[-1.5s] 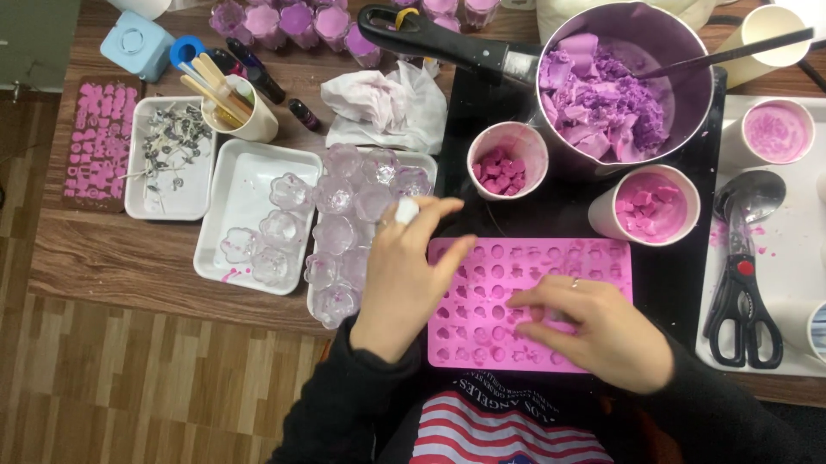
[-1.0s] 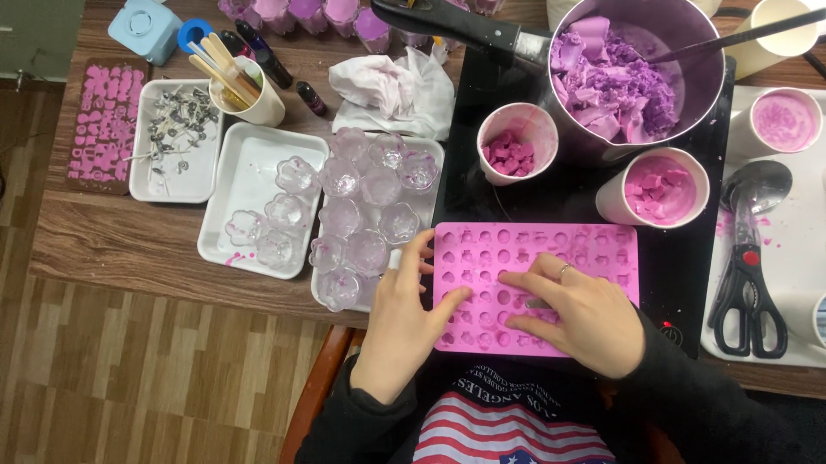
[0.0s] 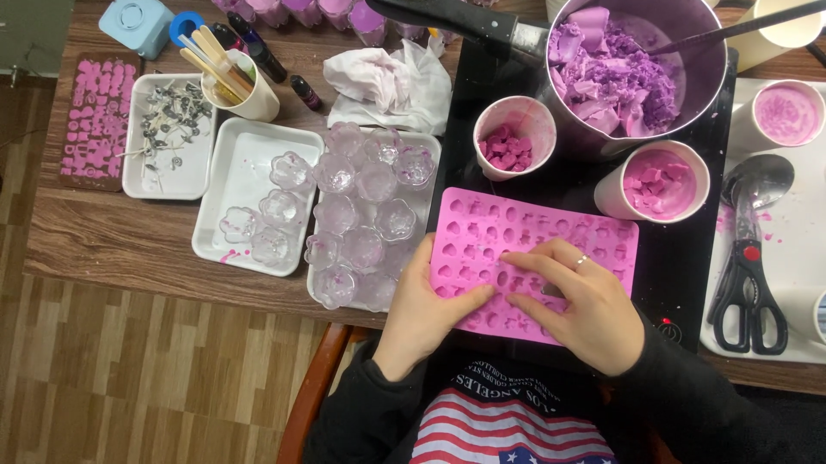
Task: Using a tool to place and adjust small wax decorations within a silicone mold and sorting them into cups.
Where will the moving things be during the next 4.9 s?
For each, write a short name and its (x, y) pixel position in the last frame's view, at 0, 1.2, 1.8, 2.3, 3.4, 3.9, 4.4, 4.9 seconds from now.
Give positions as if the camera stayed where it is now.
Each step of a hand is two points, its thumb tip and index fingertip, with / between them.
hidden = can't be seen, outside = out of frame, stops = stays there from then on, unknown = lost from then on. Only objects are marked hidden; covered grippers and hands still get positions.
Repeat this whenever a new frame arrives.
thin metal tool: (554, 291) (562, 307) (569, 303) (584, 289) (622, 310) (631, 299) (627, 292) (591, 290)
small pink wax decoration: hidden (503, 271) (502, 272) (524, 274) (542, 277) (547, 269) hidden hidden
left hand: (491, 289)/(471, 240) (490, 282)/(460, 238) (484, 280)/(449, 236) (482, 283)/(447, 234) (529, 296)/(538, 264) (534, 279)/(558, 245) (511, 161)/(514, 126) (507, 263)/(511, 215)
right hand: (513, 304)/(505, 258) (514, 303)/(504, 270) (518, 302)/(508, 271) (529, 286)/(529, 270) (546, 289)/(560, 276) (555, 289)/(562, 265) (556, 286)/(558, 260) (551, 286)/(547, 256)

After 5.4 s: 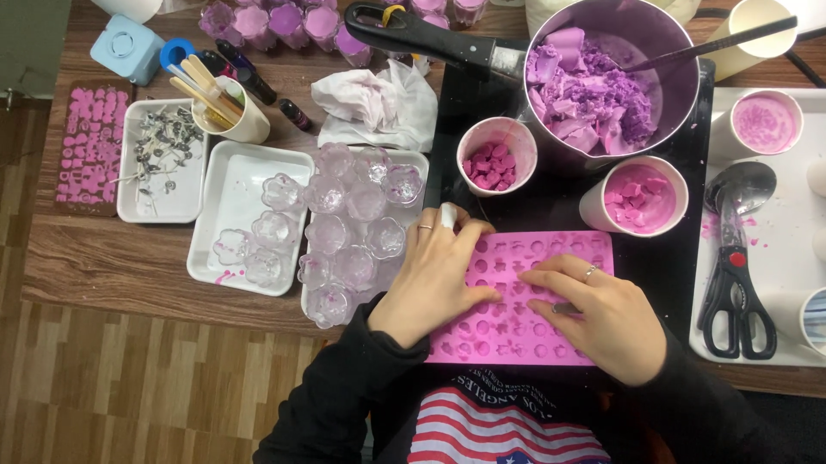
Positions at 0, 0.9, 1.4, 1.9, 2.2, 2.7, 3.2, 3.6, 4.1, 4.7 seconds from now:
thin metal tool: (567, 309) (614, 284) (573, 301) hidden hidden hidden hidden (599, 290) (603, 276) (616, 277)
small pink wax decoration: hidden hidden hidden hidden hidden (507, 272) (504, 279) (534, 272) (541, 271) (555, 282)
left hand: (499, 300)/(488, 230) (499, 282)/(493, 229) (497, 281)/(493, 230) (495, 278)/(492, 227) (495, 281)/(490, 230) (497, 281)/(489, 230) (496, 278)/(485, 227) (492, 266)/(494, 228) (534, 296)/(545, 254) (543, 298)/(552, 268)
right hand: (537, 308)/(522, 277) (620, 270)/(577, 271) (537, 296)/(536, 271) (520, 304)/(513, 264) (517, 301)/(513, 266) (514, 298)/(511, 266) (511, 294)/(511, 274) (544, 288)/(540, 271) (551, 276)/(536, 272) (564, 288)/(550, 283)

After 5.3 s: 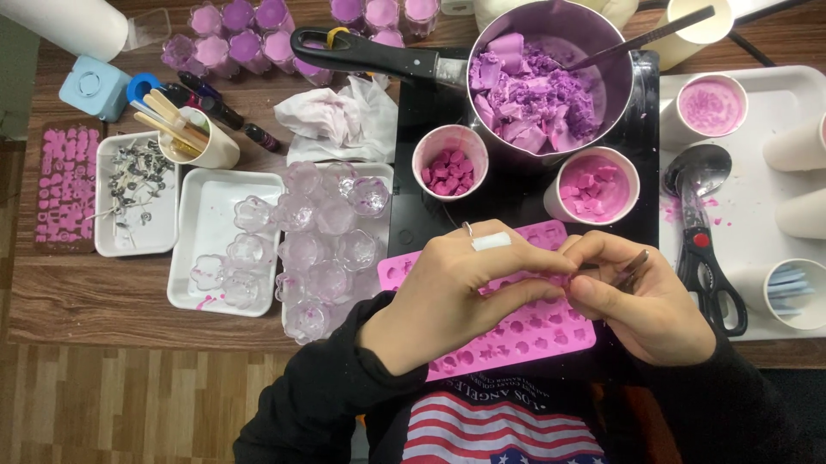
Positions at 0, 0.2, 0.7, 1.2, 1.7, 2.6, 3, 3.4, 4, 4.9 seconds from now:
thin metal tool: (629, 271) (624, 275) (616, 253) (607, 253) (583, 265) (544, 284) (543, 284) (543, 283) (542, 283) (569, 264)
small pink wax decoration: (568, 280) (567, 279) (542, 261) hidden hidden hidden hidden hidden hidden hidden
small pink wax decoration: hidden hidden hidden hidden hidden hidden hidden (482, 270) (494, 272) (505, 274)
left hand: (556, 301)/(566, 265) (555, 298)/(564, 263) (531, 272)/(536, 246) (451, 179)/(451, 156) (452, 241)/(447, 204) (475, 279)/(467, 244) (474, 276)/(471, 245) (475, 276)/(466, 230) (477, 275)/(474, 238) (491, 293)/(501, 256)
right hand: (579, 287)/(563, 275) (579, 286)/(551, 277) (558, 269)/(549, 266) (547, 267)/(541, 263) (605, 199)/(602, 180) (512, 274)/(508, 257) (500, 290)/(487, 269) (498, 290)/(487, 266) (500, 283)/(496, 266) (517, 277)/(501, 276)

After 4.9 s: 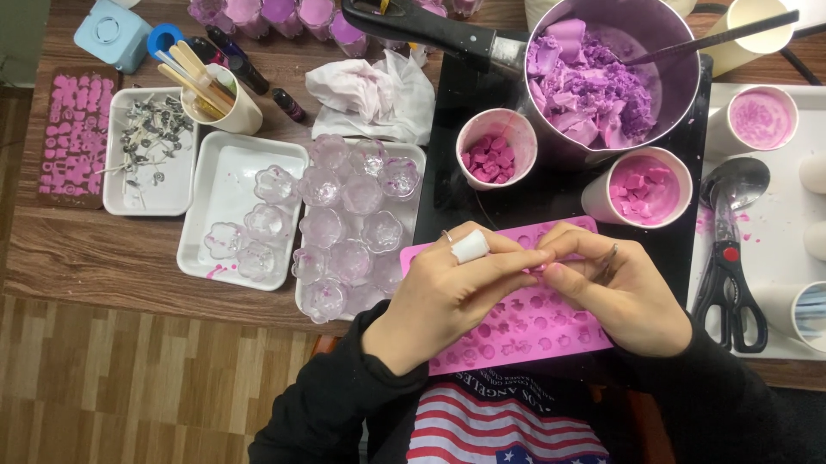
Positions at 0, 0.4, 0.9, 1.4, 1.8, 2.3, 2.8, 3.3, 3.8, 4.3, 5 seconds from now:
pink silicone mold: (506, 296) (506, 296) (506, 296) (506, 296) (506, 296) (512, 302) (516, 316) (513, 328) (516, 341) (495, 318) (475, 311)
thin metal tool: (605, 264) (607, 261) hidden hidden hidden (568, 305) (599, 306) (545, 294) (573, 289) (601, 274) (547, 267)
paper cup of dark pink wax shapes: (497, 148) (497, 148) (497, 148) (492, 162) (492, 188) (501, 209) stops
small pink wax decoration: (541, 268) (537, 266) (503, 194) hidden hidden hidden hidden hidden hidden hidden hidden
left hand: (528, 286)/(546, 249) (528, 285)/(540, 248) (498, 207)/(502, 178) (497, 205)/(491, 171) (492, 246)/(475, 161) (484, 307)/(467, 257) (452, 315)/(410, 256) (430, 311)/(412, 271) (438, 303)/(408, 259) (432, 336)/(410, 286) (387, 286)/(380, 261)
right hand: (549, 273)/(531, 270) (549, 270)/(531, 271) (530, 242)/(507, 206) (511, 222)/(512, 194) (524, 220)/(529, 193) (534, 310)/(524, 279) (554, 315)/(551, 276) (521, 306)/(517, 242) (541, 278)/(543, 262) (546, 266)/(554, 248) (527, 262)/(543, 223)

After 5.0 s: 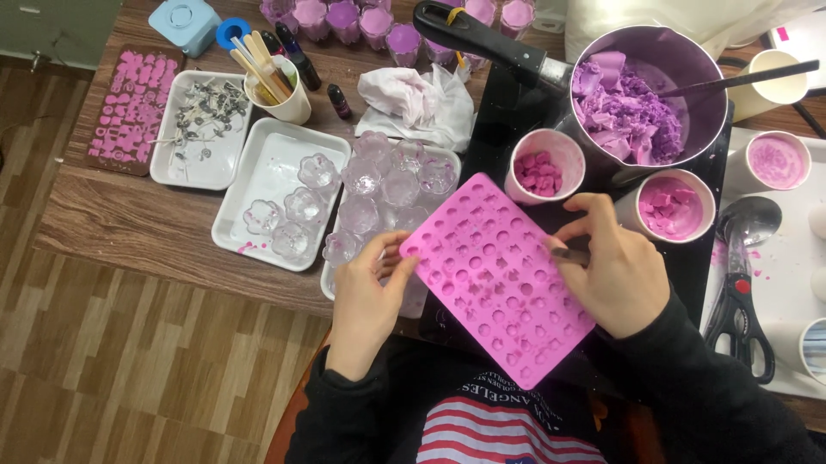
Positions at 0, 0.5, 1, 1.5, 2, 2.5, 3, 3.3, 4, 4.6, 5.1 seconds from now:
pink silicone mold: (503, 280) (508, 270) (500, 266) (510, 279) (511, 267) (520, 270) (520, 270) (508, 282) (495, 280) (487, 333) (538, 331)
thin metal tool: (569, 255) (565, 274) (563, 288) (563, 293) (600, 302) (654, 300) (651, 306) (594, 308) (579, 299) (580, 335) (641, 365)
left hand: (415, 256)/(410, 234) (425, 237)/(414, 210) (411, 229)/(399, 208) (520, 204)/(516, 169) (671, 198)/(695, 178) (665, 193)/(691, 176) (619, 245)/(625, 227) (507, 287)/(491, 259) (455, 308)/(423, 278) (422, 326)/(395, 286) (488, 298)/(470, 264)
right hand: (550, 249)/(569, 214) (545, 256)/(554, 224) (537, 296)/(530, 259) (538, 300)/(535, 260) (579, 306)/(570, 271) (608, 289)/(609, 255) (601, 278)/(607, 254) (558, 300)/(556, 271) (547, 292)/(561, 258) (540, 337)/(541, 314) (580, 367)/(574, 354)

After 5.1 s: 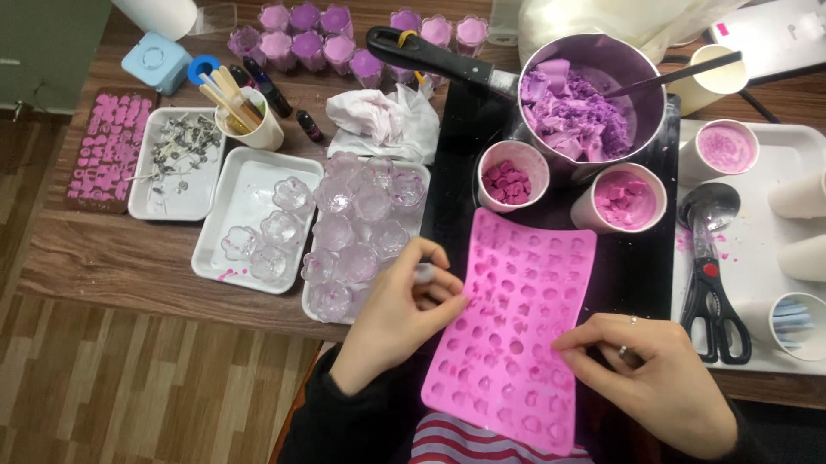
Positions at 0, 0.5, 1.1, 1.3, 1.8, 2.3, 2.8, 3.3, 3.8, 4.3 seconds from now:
pink silicone mold: (514, 329) (495, 299) (509, 278) (506, 276) (509, 273) (508, 272) (500, 274) stops
thin metal tool: (617, 353) (569, 360) (573, 323) (578, 277) (556, 259) (555, 263) (555, 269) hidden hidden hidden
small pink wax decoration: hidden hidden hidden hidden hidden hidden hidden (506, 245) (518, 248) (527, 178)
left hand: (463, 301)/(444, 269) (451, 257)/(448, 234) (485, 228)/(491, 205) (475, 220)/(487, 201) (494, 259)/(500, 204) (501, 249)/(499, 218) (499, 253)/(487, 205) (500, 254)/(482, 213) (498, 249)/(488, 211) (484, 256)/(474, 207)
right hand: (560, 362)/(554, 349) (527, 363)/(520, 345) (526, 341)/(516, 317) (533, 286)/(527, 261) (526, 264)/(522, 235) (523, 265)/(514, 235) (518, 263)/(510, 240) (518, 263)/(511, 239) (526, 256)/(523, 239) (532, 189)/(535, 176)

